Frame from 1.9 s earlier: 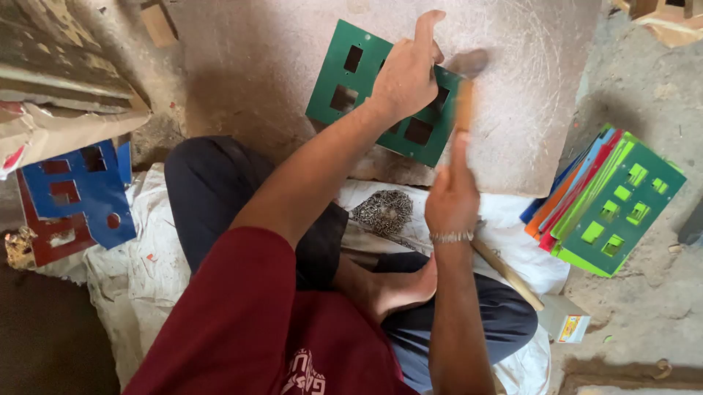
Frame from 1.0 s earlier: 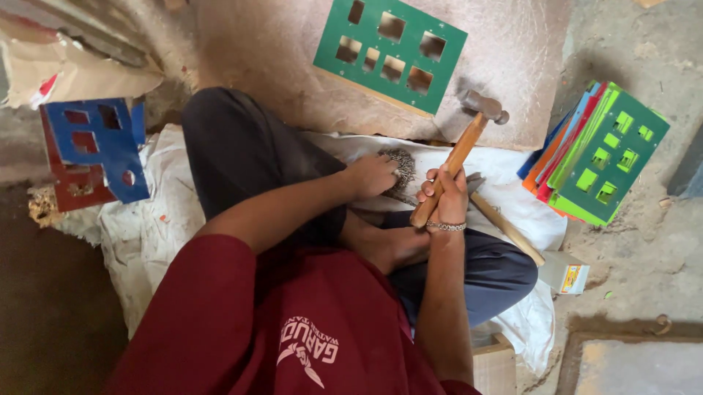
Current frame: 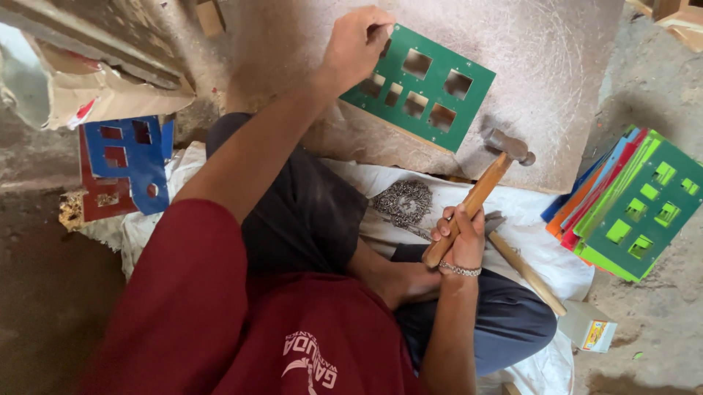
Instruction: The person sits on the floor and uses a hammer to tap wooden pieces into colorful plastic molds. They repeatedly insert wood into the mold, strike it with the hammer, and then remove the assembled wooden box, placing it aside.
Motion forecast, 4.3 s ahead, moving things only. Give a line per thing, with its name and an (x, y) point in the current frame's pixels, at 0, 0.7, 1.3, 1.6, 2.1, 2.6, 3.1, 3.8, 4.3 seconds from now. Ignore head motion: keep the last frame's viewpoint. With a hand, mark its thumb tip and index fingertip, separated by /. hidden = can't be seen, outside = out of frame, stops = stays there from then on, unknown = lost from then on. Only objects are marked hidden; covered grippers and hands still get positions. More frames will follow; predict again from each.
ball-peen hammer with wooden handle: (483, 189) (487, 185) (431, 79) (419, 65) (427, 58) (453, 38) (418, 50) (466, 220) (471, 231)
wooden box with green cut-out panel: (420, 88) (420, 88) (420, 88) (420, 88) (420, 88) (409, 84) (412, 83) (417, 72) (422, 81)
left hand: (386, 29)/(390, 24) (389, 26)/(396, 23) (390, 28)/(395, 17) (391, 30)/outside (392, 29)/outside (384, 27)/outside (377, 29)/outside (418, 68)/(427, 9) (412, 93)/(439, 37)
right hand: (462, 206)/(465, 199) (448, 212)/(491, 191) (410, 136)/(439, 94) (407, 120)/(428, 76) (413, 115)/(433, 71) (430, 107)/(458, 62) (406, 112)/(425, 68) (432, 249)/(474, 228) (442, 249)/(481, 228)

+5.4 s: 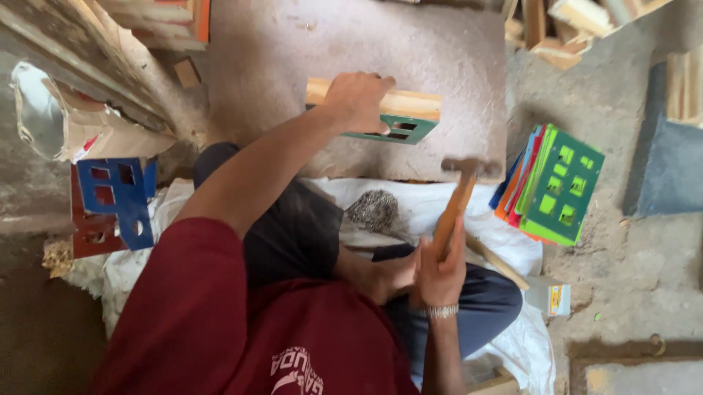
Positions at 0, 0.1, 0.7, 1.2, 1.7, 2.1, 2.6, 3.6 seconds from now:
ball-peen hammer with wooden handle: (453, 214) (457, 230) (473, 152) (456, 239) (436, 247) (475, 160) (402, 146) (416, 203)
wooden box with green cut-out panel: (376, 112) (395, 95) (405, 108) (403, 111) (418, 98) (400, 108) (377, 103) (360, 113)
left hand: (388, 129)/(388, 87) (393, 116)/(382, 78) (379, 137)/(369, 101) (398, 142)/(378, 52) (378, 122)/(373, 77) (370, 132)/(361, 98) (362, 130)/(343, 91) (328, 166)/(353, 147)
right hand: (426, 241)/(464, 216) (429, 259)/(461, 235) (433, 211)/(467, 184) (428, 273)/(461, 243) (415, 282)/(445, 254) (414, 214)/(461, 193) (378, 192)/(404, 163) (401, 215)/(427, 195)

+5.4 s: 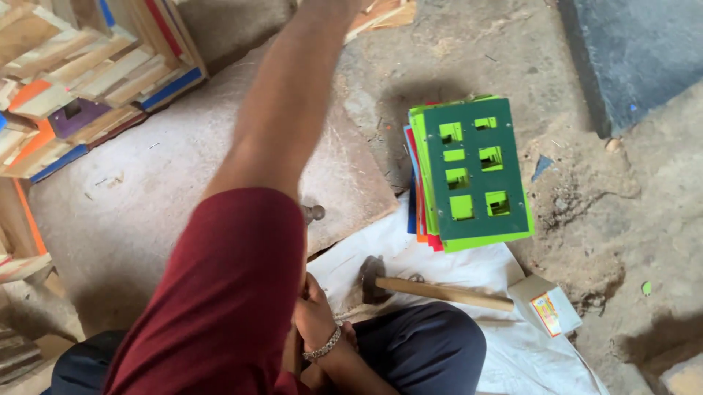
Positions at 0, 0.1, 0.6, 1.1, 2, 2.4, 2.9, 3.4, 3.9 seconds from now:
ball-peen hammer with wooden handle: (304, 258) (296, 271) (312, 285) (310, 287) (241, 281) (297, 332) (186, 312) (217, 320) (326, 254)
open wooden box: hidden (369, 18) (202, 246) (204, 261) (229, 261) (220, 266) (277, 201) (276, 204) (194, 240)
right hand: (284, 288)/(286, 270) (284, 290)/(286, 274) (296, 298)/(299, 285) (296, 294)/(303, 281) (252, 305)/(247, 258) (277, 362)/(300, 312) (187, 373)/(202, 325) (213, 345)/(214, 305) (310, 268)/(336, 235)

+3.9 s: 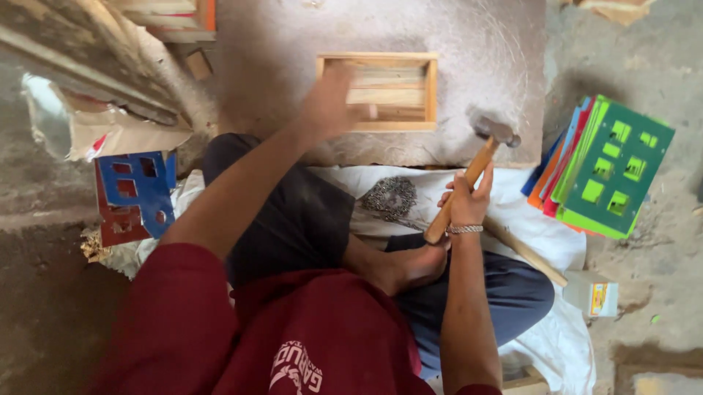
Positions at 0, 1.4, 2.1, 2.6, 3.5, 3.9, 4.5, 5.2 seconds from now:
ball-peen hammer with wooden handle: (473, 173) (461, 159) (461, 159) (461, 159) (461, 159) (465, 173) (464, 181) (465, 164)
open wooden box: (377, 92) (364, 96) (365, 100) (371, 97) stops
dark green cut-out panel: (619, 167) (378, 102) (376, 102) (378, 95) (372, 94) stops
left hand: (361, 109)/(347, 78) (304, 62)/(303, 56) (318, 60)/(320, 49) (320, 50)/(318, 56) (316, 77)/(315, 76) (370, 184)/(372, 178) (385, 219)/(384, 221) (397, 65)/(402, 60)
right hand: (460, 176)/(491, 162) (402, 148)/(404, 130) (396, 147)/(398, 123) (397, 141)/(400, 119) (394, 133)/(411, 114) (436, 189)/(478, 176) (437, 195)/(461, 182) (437, 183)/(460, 172)

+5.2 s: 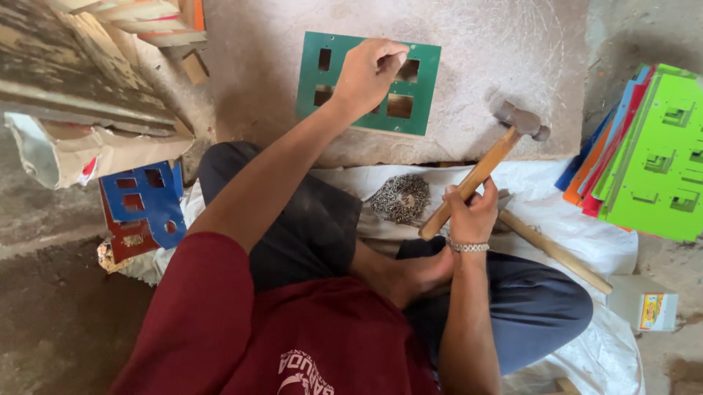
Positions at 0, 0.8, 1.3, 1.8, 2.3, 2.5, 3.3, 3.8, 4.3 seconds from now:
ball-peen hammer with wooden handle: (484, 168) (494, 159) (473, 126) (431, 81) (438, 71) (433, 77) (470, 67) (473, 155) (477, 167)
left hand: (399, 58)/(404, 51) (415, 42)/(421, 37) (412, 45)/(420, 40) (413, 46)/outside (412, 45)/(395, 3) (412, 47)/outside (398, 46)/(392, 13) (406, 38)/(399, 16) (399, 212)/(399, 211)
right hand: (450, 189)/(479, 174) (479, 183)/(485, 170) (443, 177)/(485, 146) (424, 139)/(446, 99) (427, 133)/(448, 91) (426, 144)/(444, 104) (437, 135)/(463, 98) (449, 182)/(491, 160) (456, 190)/(493, 170)

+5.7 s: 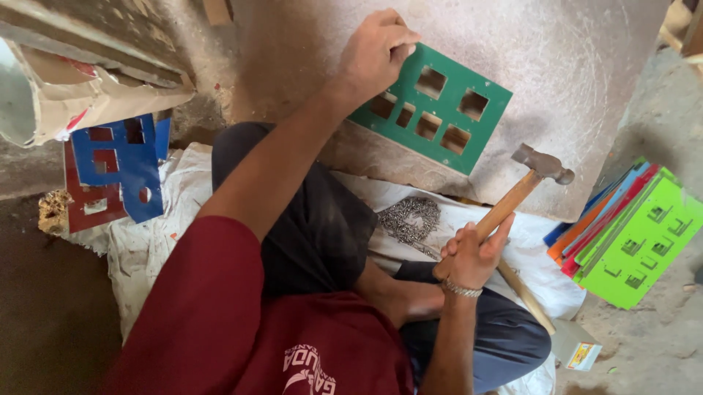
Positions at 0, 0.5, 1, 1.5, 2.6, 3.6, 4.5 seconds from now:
ball-peen hammer with wooden handle: (505, 206) (453, 136) (431, 88) (432, 99) (443, 97) (461, 205) (566, 247)
open wooden box: (429, 108) (429, 108) (429, 108) (429, 108) (420, 108) (440, 88) (483, 106)
dark green cut-out panel: (432, 104) (432, 104) (432, 104) (432, 104) (421, 105) (452, 88) (476, 137)
left hand: (410, 42)/(418, 37) (402, 42)/(409, 26) (402, 40)/outside (402, 40)/outside (388, 39)/(384, 3) (428, 68)/(414, 11) (470, 131)/(501, 70)
right hand: (470, 228)/(511, 214) (423, 190)/(456, 160) (414, 149)/(440, 107) (416, 152)/(442, 110) (418, 152)/(448, 113) (428, 233)/(470, 207) (502, 287)/(577, 276)

